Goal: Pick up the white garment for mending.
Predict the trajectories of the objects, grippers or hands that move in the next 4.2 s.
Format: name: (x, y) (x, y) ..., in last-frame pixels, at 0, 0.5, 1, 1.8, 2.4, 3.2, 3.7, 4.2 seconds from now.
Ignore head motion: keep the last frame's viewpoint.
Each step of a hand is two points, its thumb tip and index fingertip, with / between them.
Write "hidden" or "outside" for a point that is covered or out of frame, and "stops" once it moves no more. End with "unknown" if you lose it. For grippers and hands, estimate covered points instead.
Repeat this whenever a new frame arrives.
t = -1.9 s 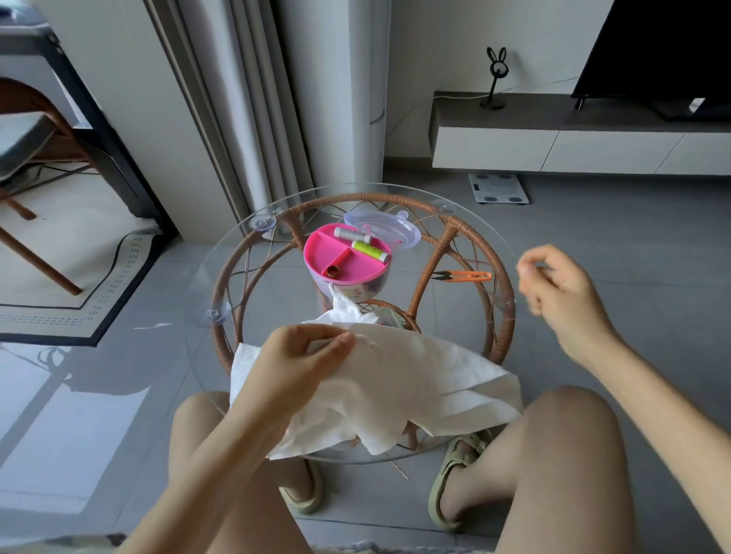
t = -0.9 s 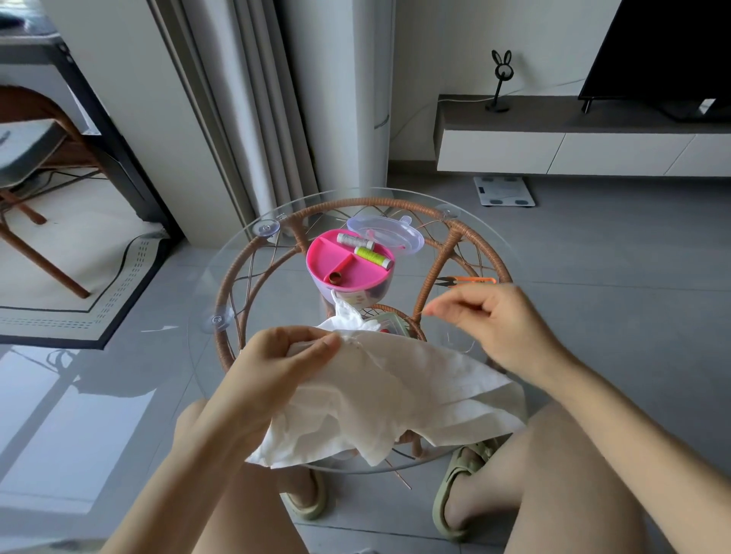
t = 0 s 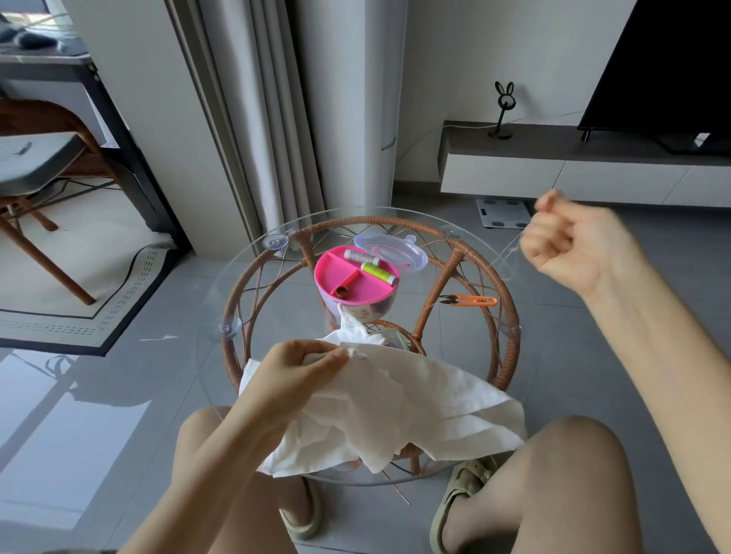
white garment: (379, 404) (379, 400) (363, 398) (356, 396) (358, 395) (362, 391) stops
sewing needle with white thread: (555, 185) hidden hidden (388, 358) (389, 361) (394, 353) (380, 347) hidden
left hand: (348, 350)/(355, 361) (369, 359)/(375, 375) (374, 355)/(378, 373) (378, 352)/(372, 367) (374, 354)/(385, 364) (385, 351)/(389, 367) (376, 355)/(386, 365) (397, 343)/(401, 360)
right hand: (534, 203)/(538, 206) (434, 318)/(409, 282) (391, 354)/(395, 363) (401, 361)/(391, 370) (402, 364)/(397, 377) (402, 357)/(395, 360) (393, 360)/(385, 356) (392, 348)/(383, 337)

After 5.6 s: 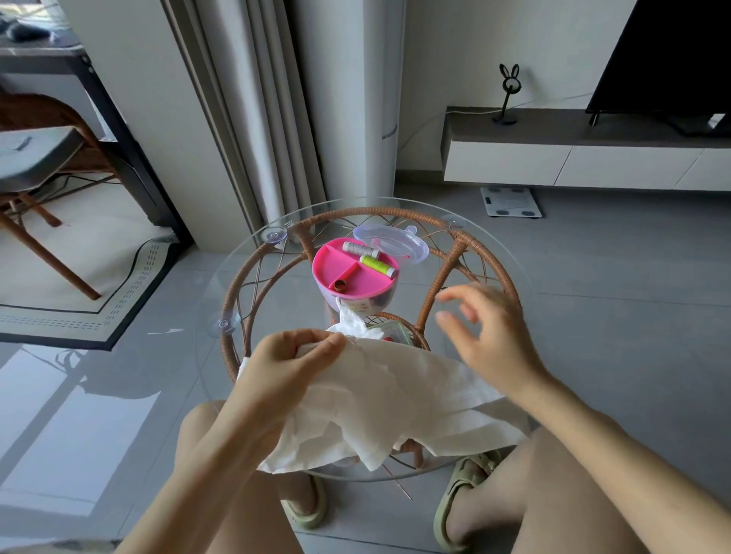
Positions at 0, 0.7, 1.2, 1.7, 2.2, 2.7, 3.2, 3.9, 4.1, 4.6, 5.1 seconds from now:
white garment: (377, 400) (376, 398) (377, 400) (365, 396) (359, 396) stops
sewing needle with white thread: hidden (429, 283) (455, 226) (427, 289) (402, 347) (388, 361) (387, 359) (386, 359) (385, 360) (377, 350) (385, 344)
left hand: (342, 335)/(350, 349) (342, 338)/(348, 351) (347, 336)/(354, 349) (359, 347)/(367, 365) (365, 344)/(375, 360) (365, 345)/(373, 359) (368, 346)/(377, 356) (378, 353)/(377, 364) (381, 358)/(378, 367) (367, 357)/(379, 367) (381, 349)/(393, 363)
right hand: (442, 309)/(437, 302) (429, 276)/(424, 281) (463, 227)/(455, 216) (384, 345)/(388, 361) (403, 350)/(403, 354) (397, 360)/(384, 369) (397, 361)/(389, 373) (392, 360)/(380, 362) (394, 361)/(379, 365) (381, 360)/(369, 361) (386, 348)/(383, 347)

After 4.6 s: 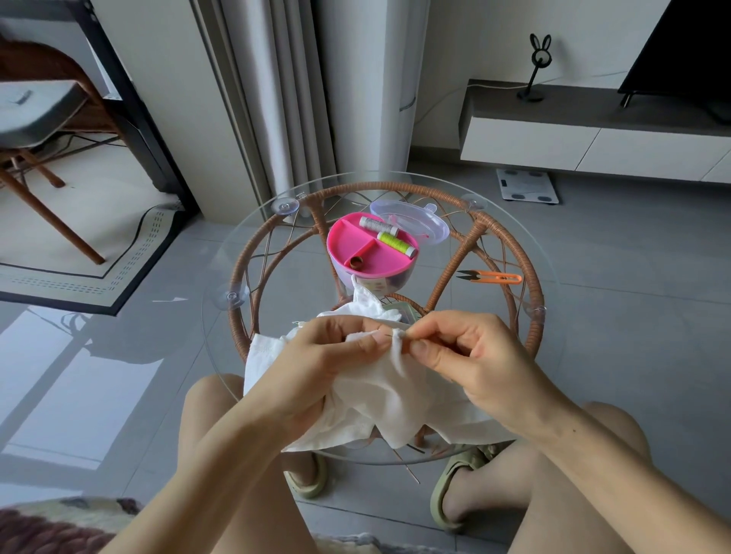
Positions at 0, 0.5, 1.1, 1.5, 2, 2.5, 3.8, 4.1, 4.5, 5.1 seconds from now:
white garment: (375, 384) (378, 383) (386, 386) (388, 384) (390, 386) (380, 386) stops
sewing needle with white thread: (401, 335) (409, 328) (437, 295) (461, 267) hidden hidden hidden hidden hidden (428, 356)
left hand: (392, 342)/(405, 353) (406, 334)/(418, 349) (424, 333)/(420, 350) (387, 326)/(399, 338) (350, 320)/(359, 331) (356, 319)/(360, 330) (388, 336)/(393, 351) (391, 341)/(390, 353) (412, 351)/(410, 360) (396, 343)/(407, 352)
right hand: (405, 345)/(392, 346) (409, 333)/(406, 331) (404, 323)/(403, 325) (460, 272)/(461, 283) (474, 293)/(477, 289) (390, 338)/(393, 343) (392, 336)/(391, 342) (419, 342)/(430, 362) (417, 349)/(426, 360) (431, 355)/(424, 367)

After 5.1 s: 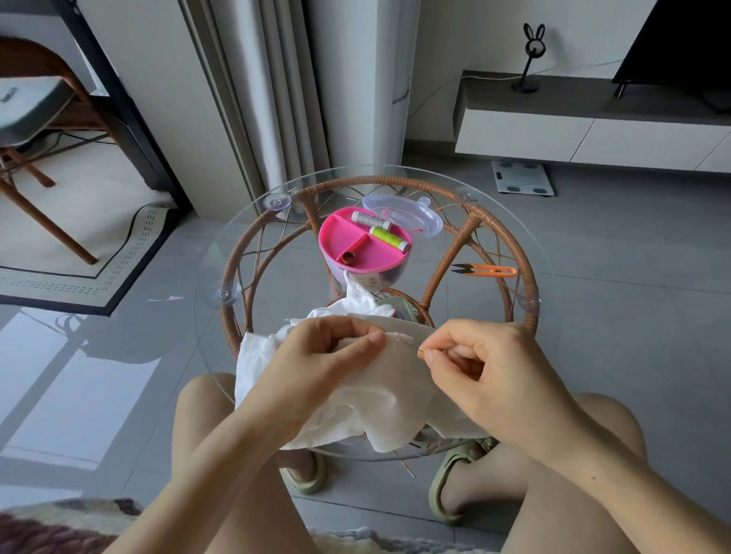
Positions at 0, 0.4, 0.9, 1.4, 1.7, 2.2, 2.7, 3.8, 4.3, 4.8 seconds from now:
white garment: (370, 384) (369, 383) (370, 383) (370, 385) (371, 384) (370, 382) (370, 385) (380, 388) (376, 391) (387, 392)
sewing needle with white thread: (419, 352) (417, 349) (409, 346) (411, 346) (414, 343) (401, 337) hidden hidden hidden (531, 186)
left hand: (387, 339)/(398, 348) (396, 339)/(398, 347) (391, 338)/(399, 349) (391, 336)/(394, 351) (403, 334)/(403, 354) (391, 342)/(399, 353) (413, 332)/(416, 346) (363, 338)/(366, 361) (367, 355)/(377, 373) (377, 374)/(387, 387)
right hand: (422, 351)/(416, 363) (424, 351)/(420, 365) (422, 350)/(423, 365) (416, 347)/(417, 362) (419, 341)/(412, 355) (409, 347)/(407, 349) (395, 338)/(380, 324) (407, 321)/(393, 310) (390, 360)/(397, 361) (515, 187)/(516, 183)

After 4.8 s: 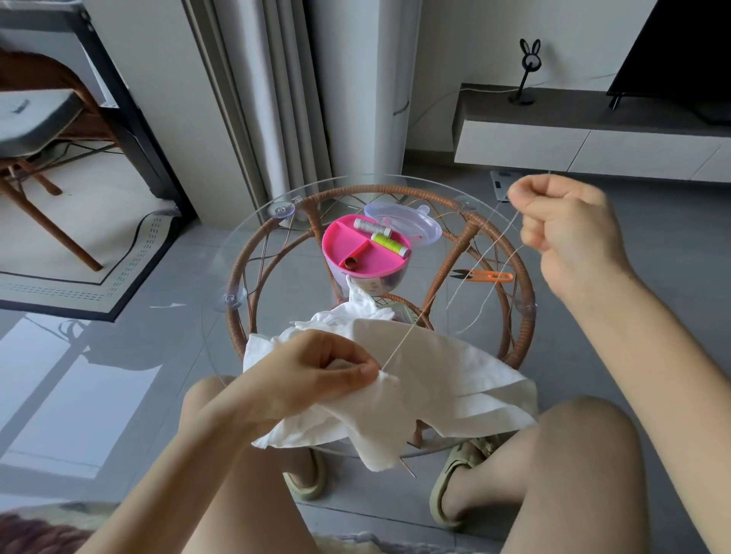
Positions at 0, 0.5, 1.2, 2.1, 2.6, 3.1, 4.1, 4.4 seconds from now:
sewing needle with white thread: (523, 194) hidden hidden hidden (441, 370) (434, 366) (432, 363) (427, 363)
left hand: (378, 371)/(388, 384) (387, 361)/(393, 378) (390, 360)/(386, 378) (438, 363)/(424, 378) (407, 360)/(414, 372) (408, 359)/(411, 369) (408, 361)/(413, 370) (411, 363)/(416, 372)
right hand: (508, 195)/(509, 191) (410, 304)/(401, 269) (428, 363)/(448, 381) (443, 373)/(451, 385) (447, 375)/(437, 385) (441, 368)/(433, 380) stops

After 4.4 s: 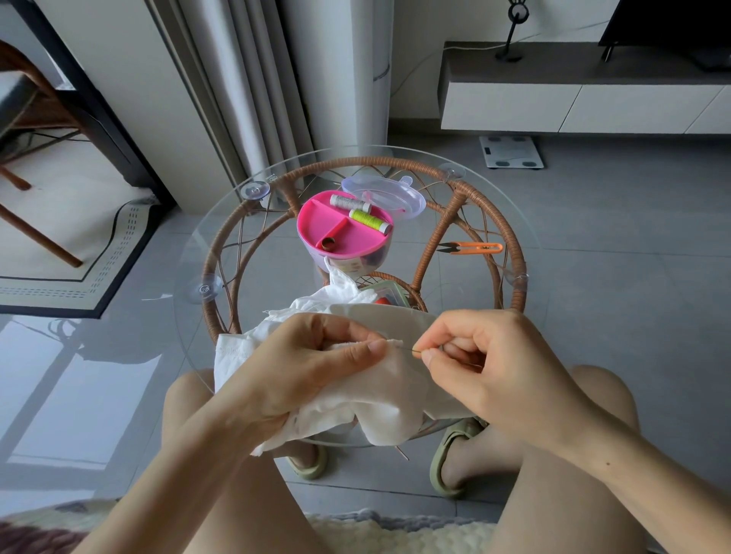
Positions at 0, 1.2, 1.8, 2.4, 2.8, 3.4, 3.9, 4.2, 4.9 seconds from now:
white garment: (356, 384) (355, 381) (353, 383) (355, 379) (356, 370) (352, 376) (366, 371) (361, 373) (349, 373)
sewing needle with white thread: (407, 350) (405, 349) (395, 352) (398, 335) (400, 320) hidden hidden hidden hidden
left hand: (388, 352)/(395, 361) (389, 352)/(393, 365) (390, 358)/(386, 369) (392, 339)/(403, 350) (387, 328)/(395, 343) (406, 322)/(411, 338) (331, 311)/(335, 326) (316, 310)/(323, 326) (346, 311)/(337, 322)
right hand: (419, 351)/(416, 370) (412, 351)/(401, 360) (406, 356)/(397, 360) (396, 345)/(387, 354) (404, 329)/(402, 332) (392, 315)/(390, 312) (492, 253)/(490, 270) (506, 237)/(505, 244) (376, 309)/(381, 321)

